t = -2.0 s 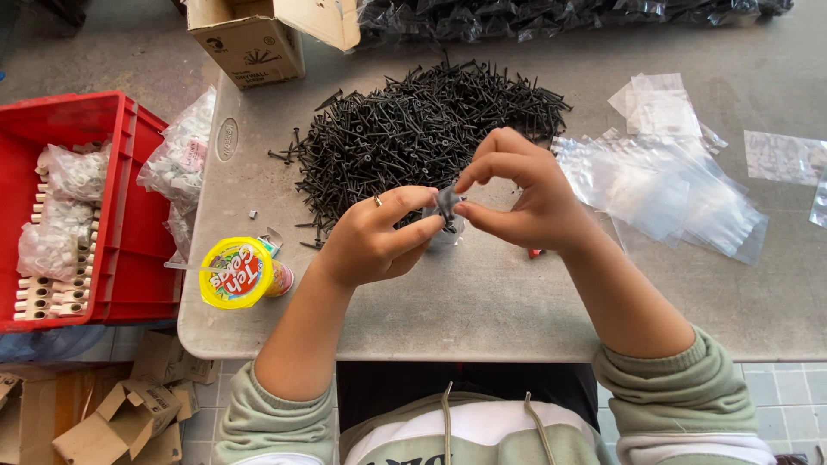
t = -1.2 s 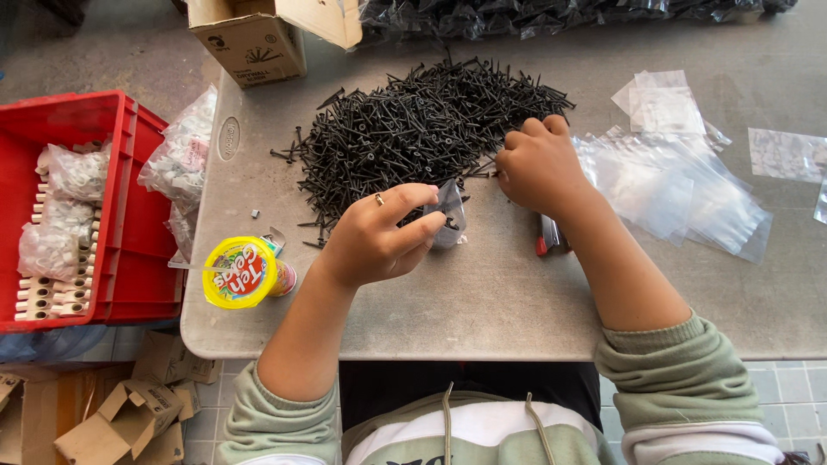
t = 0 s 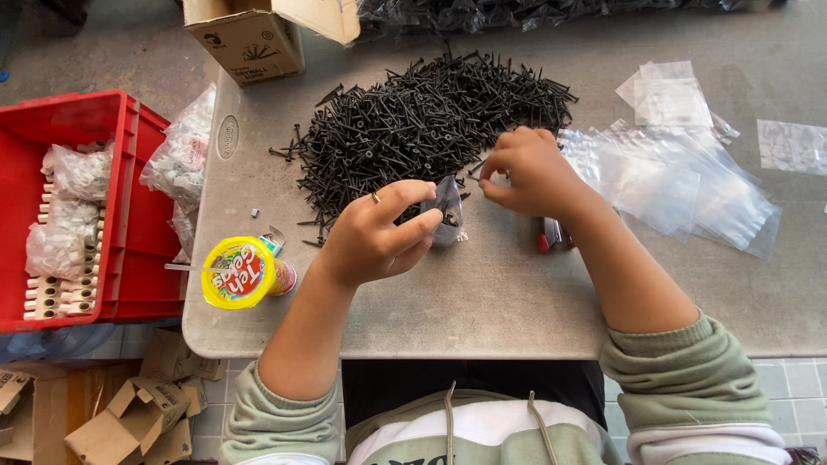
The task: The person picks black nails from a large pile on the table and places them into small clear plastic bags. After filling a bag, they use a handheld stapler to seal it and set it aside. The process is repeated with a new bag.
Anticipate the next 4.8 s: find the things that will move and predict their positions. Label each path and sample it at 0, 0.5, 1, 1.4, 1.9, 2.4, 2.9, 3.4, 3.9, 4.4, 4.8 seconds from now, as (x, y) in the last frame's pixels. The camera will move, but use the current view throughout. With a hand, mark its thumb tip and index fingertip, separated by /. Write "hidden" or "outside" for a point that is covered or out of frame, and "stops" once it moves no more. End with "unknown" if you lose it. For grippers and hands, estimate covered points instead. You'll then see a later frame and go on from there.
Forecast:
black nail: (476, 178) (449, 203) hidden hidden hidden hidden hidden hidden hidden hidden hidden
black nail: hidden hidden (479, 167) (462, 177) hidden hidden hidden hidden hidden hidden hidden
black nail: hidden hidden hidden hidden hidden (476, 197) (451, 176) hidden hidden hidden hidden
right hand: (482, 181)/(489, 181) (454, 199)/(451, 180) (490, 171)/(496, 167) (468, 171)/(469, 169) (488, 165)/(480, 164) (478, 200)/(485, 197) (456, 192)/(456, 182) (474, 193)/(480, 183) (471, 184)/(474, 175) (470, 175)/(475, 170) (474, 194)/(480, 191)

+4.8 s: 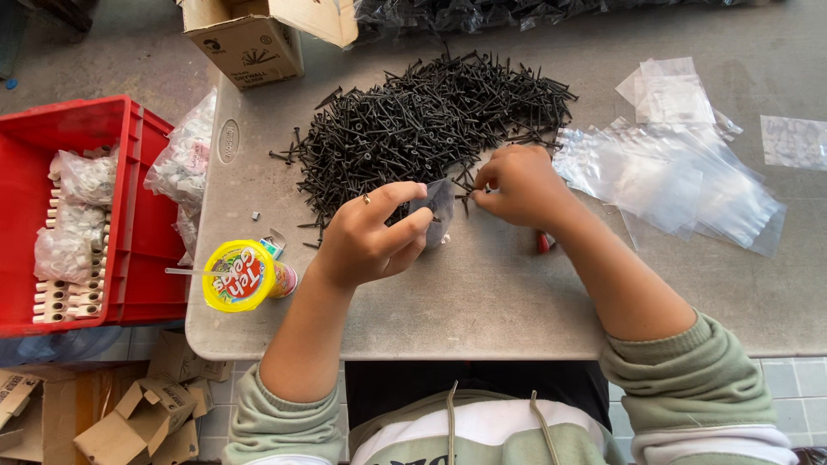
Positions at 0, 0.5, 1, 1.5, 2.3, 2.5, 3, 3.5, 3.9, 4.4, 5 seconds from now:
black nail: hidden hidden hidden (473, 189) (470, 183) (472, 185) (451, 181) hidden hidden hidden hidden
black nail: hidden hidden (467, 215) (467, 215) (467, 215) (467, 215) (467, 215) (467, 215) (483, 205) (448, 206) hidden
right hand: (473, 193)/(479, 190) (451, 193)/(453, 180) (473, 183)/(480, 176) (470, 169)/(469, 160) (483, 181)/(489, 177) (485, 184)/(480, 173) (447, 193)/(453, 174) (484, 206)/(469, 197) (488, 207)/(500, 204) (451, 199)/(453, 187) (490, 163)/(497, 160)

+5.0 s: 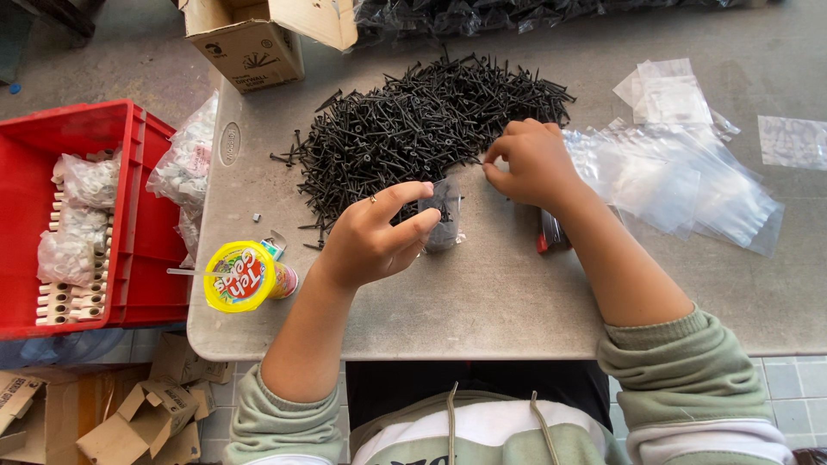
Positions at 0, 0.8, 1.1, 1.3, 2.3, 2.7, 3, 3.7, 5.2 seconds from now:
black nail: hidden hidden hidden hidden (488, 203) (479, 201) (448, 200) hidden hidden
black nail: hidden hidden hidden hidden hidden hidden (495, 184) (472, 174) hidden
right hand: (488, 165)/(494, 162) (477, 179)/(483, 176) (484, 181)/(487, 173) (471, 167)/(475, 162) (494, 194)/(500, 188) (484, 209)/(494, 202) (454, 196)/(454, 181) (467, 175)/(476, 172) (490, 182)/(496, 179)

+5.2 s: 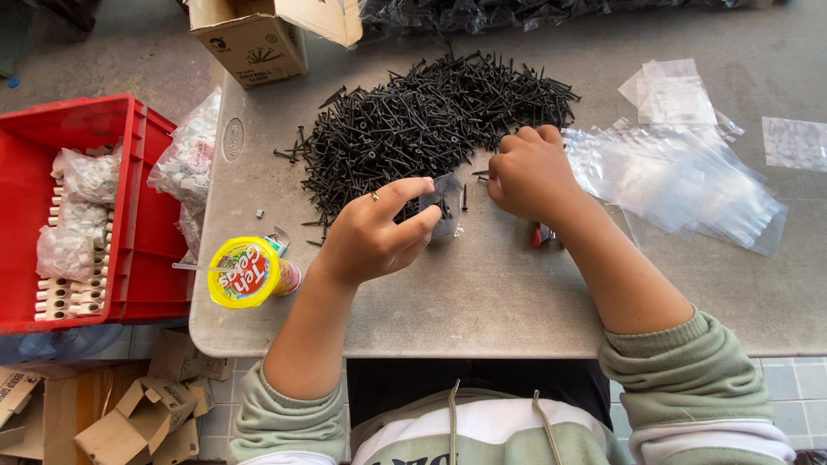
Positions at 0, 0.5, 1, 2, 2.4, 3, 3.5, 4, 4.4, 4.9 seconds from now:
black nail: hidden hidden hidden hidden hidden hidden hidden (474, 184) (461, 243) (467, 233)
right hand: (494, 179)/(500, 176) (479, 172)/(479, 177) (489, 170)/(487, 162) (456, 189)/(460, 163) (478, 217)/(478, 201) (467, 183)/(470, 183) (471, 173)/(475, 168) (488, 189)/(498, 186) (472, 188)/(483, 189) (472, 227)/(486, 226)

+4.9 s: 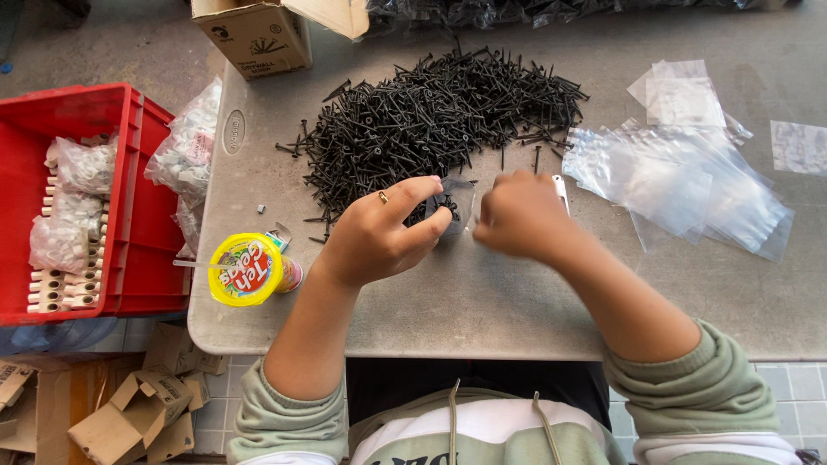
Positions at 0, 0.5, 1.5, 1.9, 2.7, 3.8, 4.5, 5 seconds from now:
right hand: (477, 226)/(491, 225) (487, 158)/(487, 150) (466, 168)/(481, 155) (495, 182)/(497, 178) (492, 188)/(505, 186) (485, 168)/(466, 154) (519, 189)/(499, 188) (520, 192)/(512, 180)

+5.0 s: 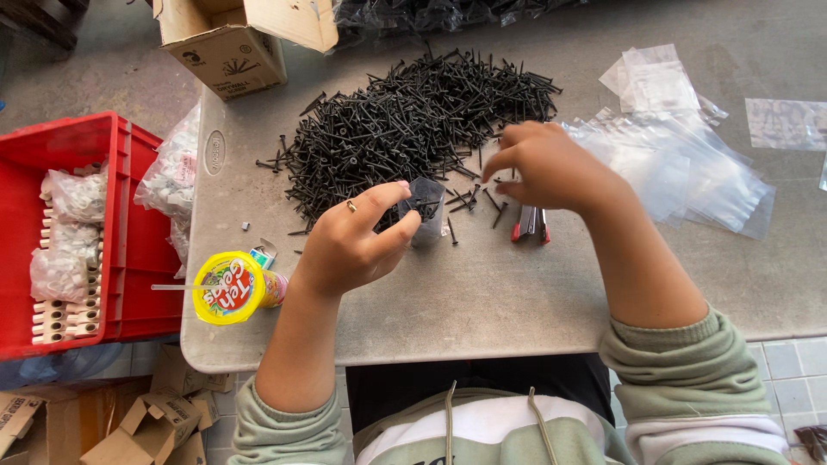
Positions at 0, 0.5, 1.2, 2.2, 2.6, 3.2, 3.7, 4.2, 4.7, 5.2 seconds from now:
black nail: (499, 216) (503, 220) (475, 173) hidden hidden hidden hidden hidden hidden hidden
black nail: hidden hidden hidden (482, 198) (479, 196) (432, 194) hidden hidden hidden hidden
right hand: (497, 192)/(489, 180) (514, 223)/(516, 208) (486, 179)/(480, 177) (491, 198)/(487, 192) (483, 200)/(483, 194) (432, 201)/(430, 180) (457, 201)/(478, 201) (441, 173)/(448, 175) (461, 232)/(476, 229) (466, 193)/(484, 204)

